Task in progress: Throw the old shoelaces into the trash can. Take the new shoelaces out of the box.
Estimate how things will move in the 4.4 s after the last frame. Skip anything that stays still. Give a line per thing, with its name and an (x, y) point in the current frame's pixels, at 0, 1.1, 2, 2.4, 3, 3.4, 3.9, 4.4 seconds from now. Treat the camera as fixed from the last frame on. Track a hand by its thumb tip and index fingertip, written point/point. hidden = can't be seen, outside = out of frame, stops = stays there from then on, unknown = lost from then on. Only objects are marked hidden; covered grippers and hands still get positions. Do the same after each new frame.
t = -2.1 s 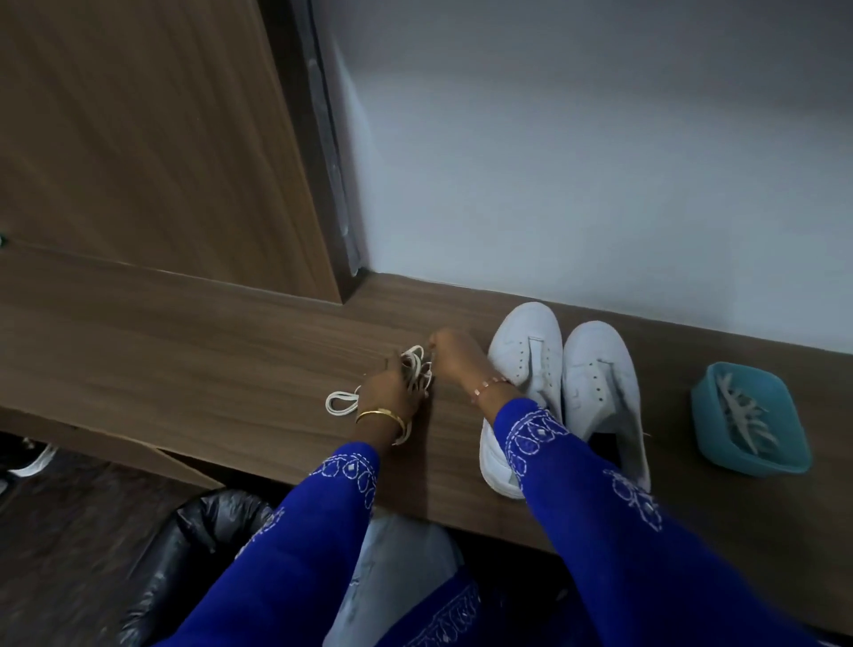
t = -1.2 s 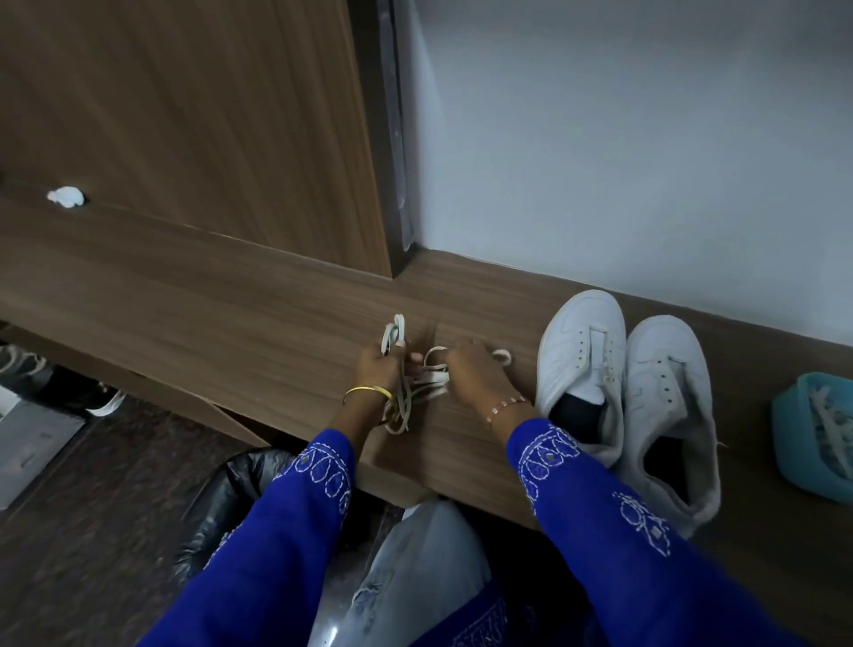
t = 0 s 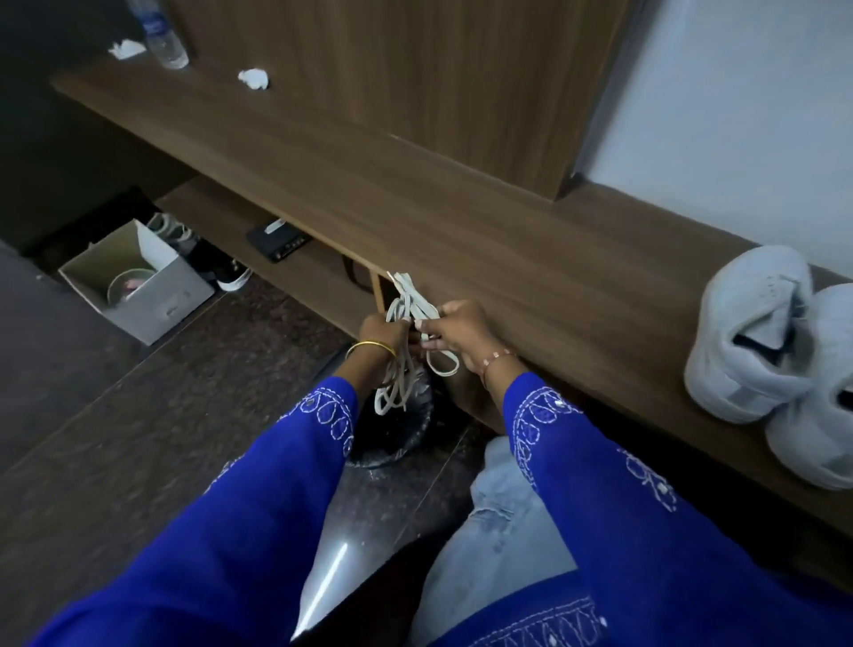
bunch of old white shoelaces: (407, 327) (378, 414) (383, 422) (383, 422) hidden hidden hidden hidden
white sneaker (left foot): (746, 334) (746, 334) (746, 334) (746, 334) (731, 334) (717, 332) (726, 332) (741, 327)
white sneaker (right foot): (824, 394) (824, 394) (824, 394) (824, 394) (803, 383) (780, 385) (785, 386) (803, 380)
left hand: (404, 322)/(416, 326) (355, 393)/(356, 399) (384, 274)/(378, 270) (588, 257)/(570, 233) (791, 315)/(774, 295) (792, 326)/(795, 292) (791, 333)/(797, 297) (793, 391)/(800, 363)
right hand: (415, 328)/(421, 321) (386, 403)/(385, 408) (414, 284)/(415, 291) (628, 266)/(624, 275) outside outside outside outside

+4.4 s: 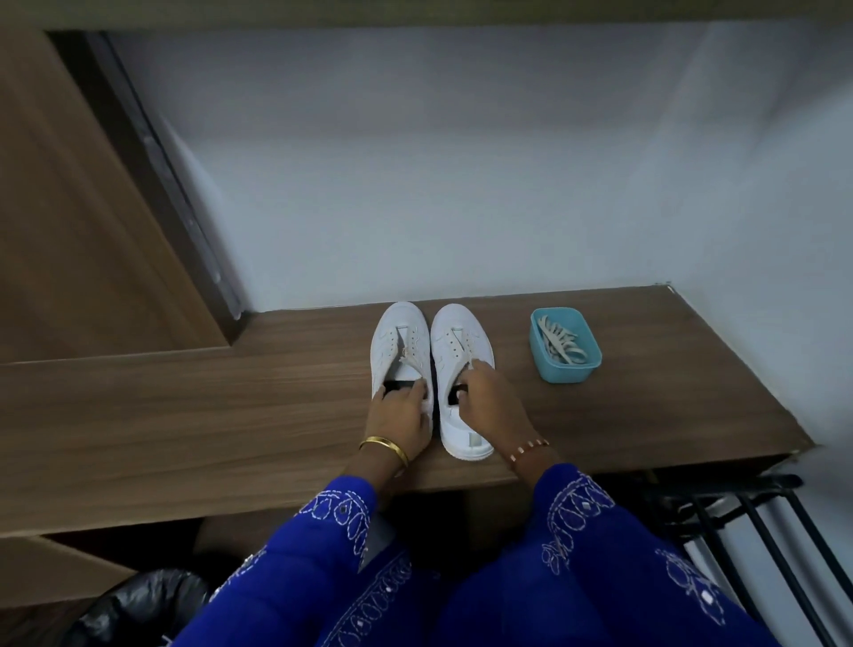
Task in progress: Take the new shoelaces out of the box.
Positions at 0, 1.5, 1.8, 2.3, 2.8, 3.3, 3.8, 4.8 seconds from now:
new cream shoelace: (561, 340) (561, 340) (553, 338) (546, 342) (557, 315) (585, 280) (595, 267) (527, 283)
white sneaker (left foot): (401, 371) (415, 349) stops
left hand: (423, 411)/(423, 386) (464, 364)/(472, 360) (536, 347)/(537, 335) (541, 366)/(542, 333) (545, 355)/(544, 321) (583, 323)/(576, 320) (557, 302)/(560, 312) (504, 254)/(530, 245)
right hand: (463, 387)/(462, 381) (516, 356)/(505, 356) (574, 336)/(567, 332) (550, 348)/(549, 338) (575, 293)/(569, 305) (607, 217)/(586, 222) (645, 204)/(621, 201) (577, 330)/(579, 342)

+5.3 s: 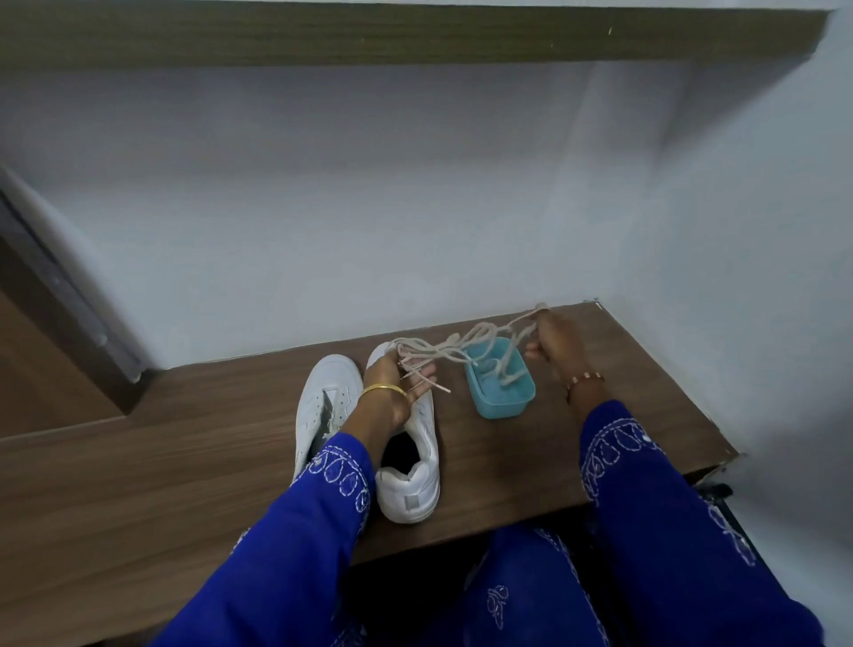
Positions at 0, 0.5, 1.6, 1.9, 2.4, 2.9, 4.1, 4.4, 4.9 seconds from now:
new cream shoelace: (456, 347) (461, 368) (451, 345) (445, 370) (428, 371) (453, 372) (398, 384) (387, 388) (390, 327)
second new cream shoelace: (504, 372) (498, 380) (497, 381) (497, 377) (480, 367) (479, 379) stops
left hand: (400, 355)/(412, 354) (390, 360)/(406, 364) (394, 346)/(414, 352) (361, 335)/(386, 344) (392, 330)/(405, 337) (439, 368)/(436, 383) (369, 380)/(365, 384) (364, 379)/(363, 381) (424, 361)/(420, 360)
right hand: (537, 315)/(529, 326) (546, 320)/(532, 326) (512, 327)/(512, 338) (534, 325)/(530, 339) (473, 396)/(466, 394) (474, 333)/(478, 346) (410, 405)/(391, 391) (408, 383)/(408, 389) (391, 304)/(378, 305)

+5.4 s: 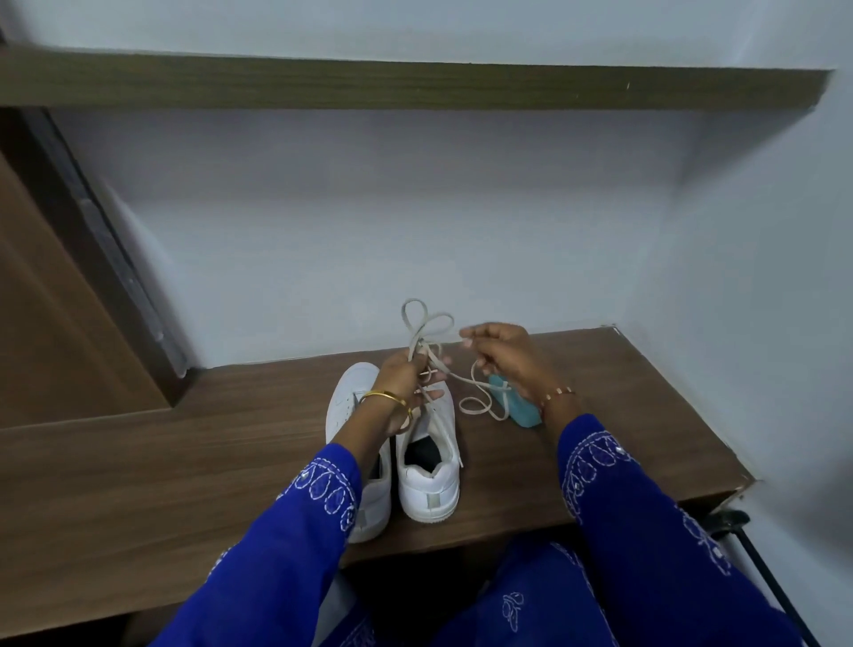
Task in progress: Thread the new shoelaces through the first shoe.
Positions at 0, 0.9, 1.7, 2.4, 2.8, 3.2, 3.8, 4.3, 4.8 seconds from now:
new cream shoelace: (426, 336) (409, 361) (268, 360) (281, 423) (283, 437) stops
white sneaker (left foot): (355, 434) (355, 434) (355, 434) (355, 434) (355, 434) (355, 434) (359, 444) (358, 445) (368, 463)
white sneaker (right foot): (428, 443) (428, 443) (428, 443) (428, 443) (417, 429) (426, 419) (432, 394) (429, 404) (429, 404)
left hand: (424, 348)/(441, 353) (399, 358)/(419, 362) (267, 359)/(277, 359) (294, 412)/(291, 412) (391, 420)/(391, 410) (411, 431)/(408, 425) (373, 400)/(389, 379) (341, 447)/(344, 417) (344, 466)/(357, 428)
right hand: (470, 346)/(461, 339) (499, 284)/(489, 301) (301, 348)/(296, 368) (345, 391)/(330, 390) (423, 410)/(431, 391) (444, 419)/(442, 388) (433, 388)/(423, 375) (380, 454)/(373, 434) (384, 453)/(387, 443)

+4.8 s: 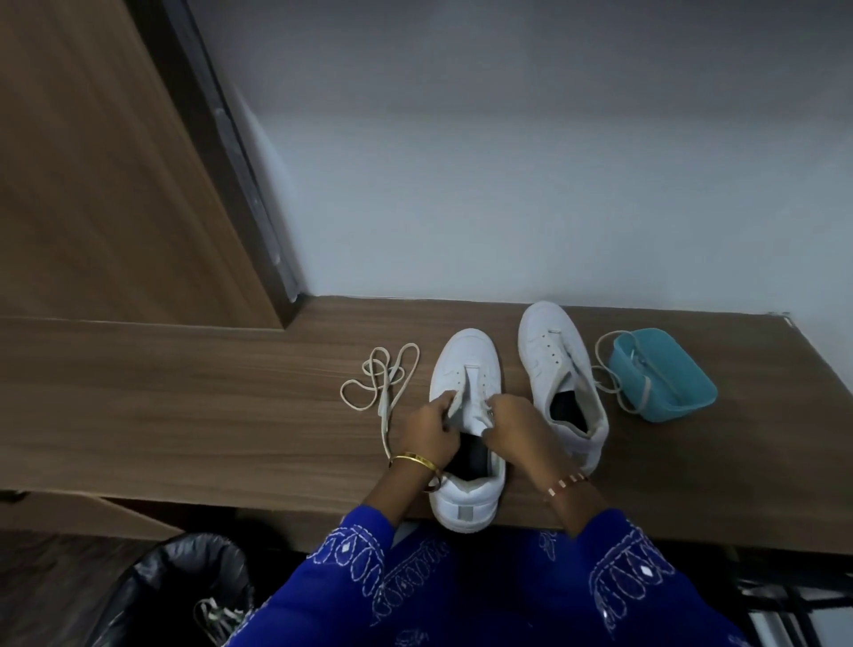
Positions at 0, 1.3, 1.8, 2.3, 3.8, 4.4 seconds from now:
new cream shoelace: (382, 380) (375, 382) (401, 365) (419, 376) (447, 308) (477, 142)
left hand: (444, 425)/(460, 388) (369, 413)/(376, 411) (417, 329)/(421, 330) (407, 346)/(412, 364) (468, 251)/(476, 268) (472, 127)/(495, 137)
right hand: (487, 421)/(490, 409) (443, 386)/(439, 375) (443, 319)/(438, 310) (600, 251)/(592, 251) (486, 283)/(482, 302) (516, 219)/(508, 211)

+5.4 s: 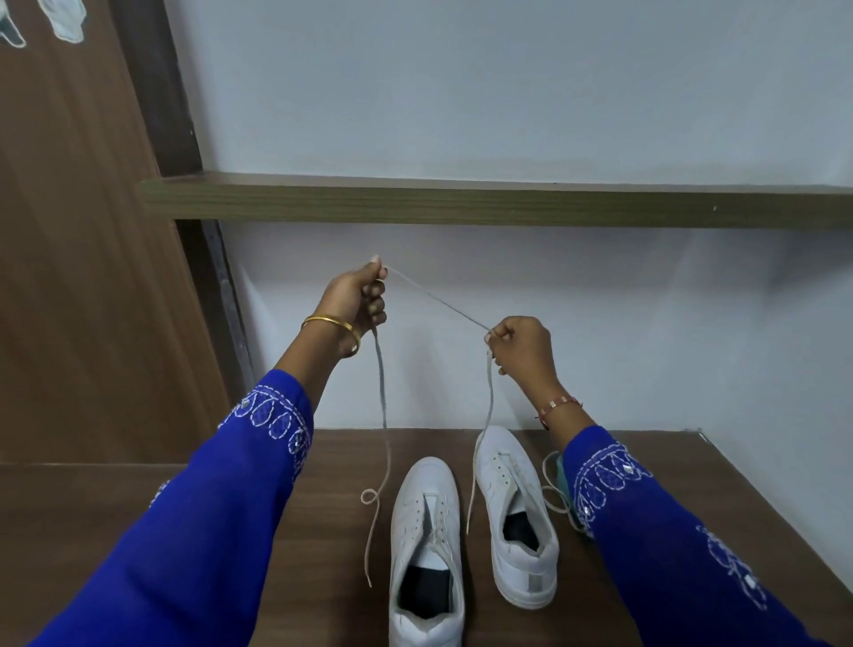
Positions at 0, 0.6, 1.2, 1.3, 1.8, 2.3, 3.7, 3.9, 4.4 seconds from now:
new cream shoelace: (420, 289) (426, 283) (433, 261) (439, 251) (432, 213) (433, 240) (420, 354) (425, 348) (452, 328)
left hand: (380, 260)/(385, 278) (425, 273)/(435, 294) (431, 247)/(437, 268) (430, 247)/(434, 270) (427, 204)/(435, 225) (423, 250)/(428, 270) (419, 343)/(426, 353) (418, 343)/(429, 353) (416, 362)/(420, 384)
right hand: (491, 336)/(490, 346) (439, 292)/(435, 298) (443, 267)/(440, 271) (452, 257)/(452, 257) (438, 201)/(442, 215) (472, 144)/(465, 151) (434, 368)/(416, 361) (435, 361)/(425, 363) (480, 293)/(470, 293)

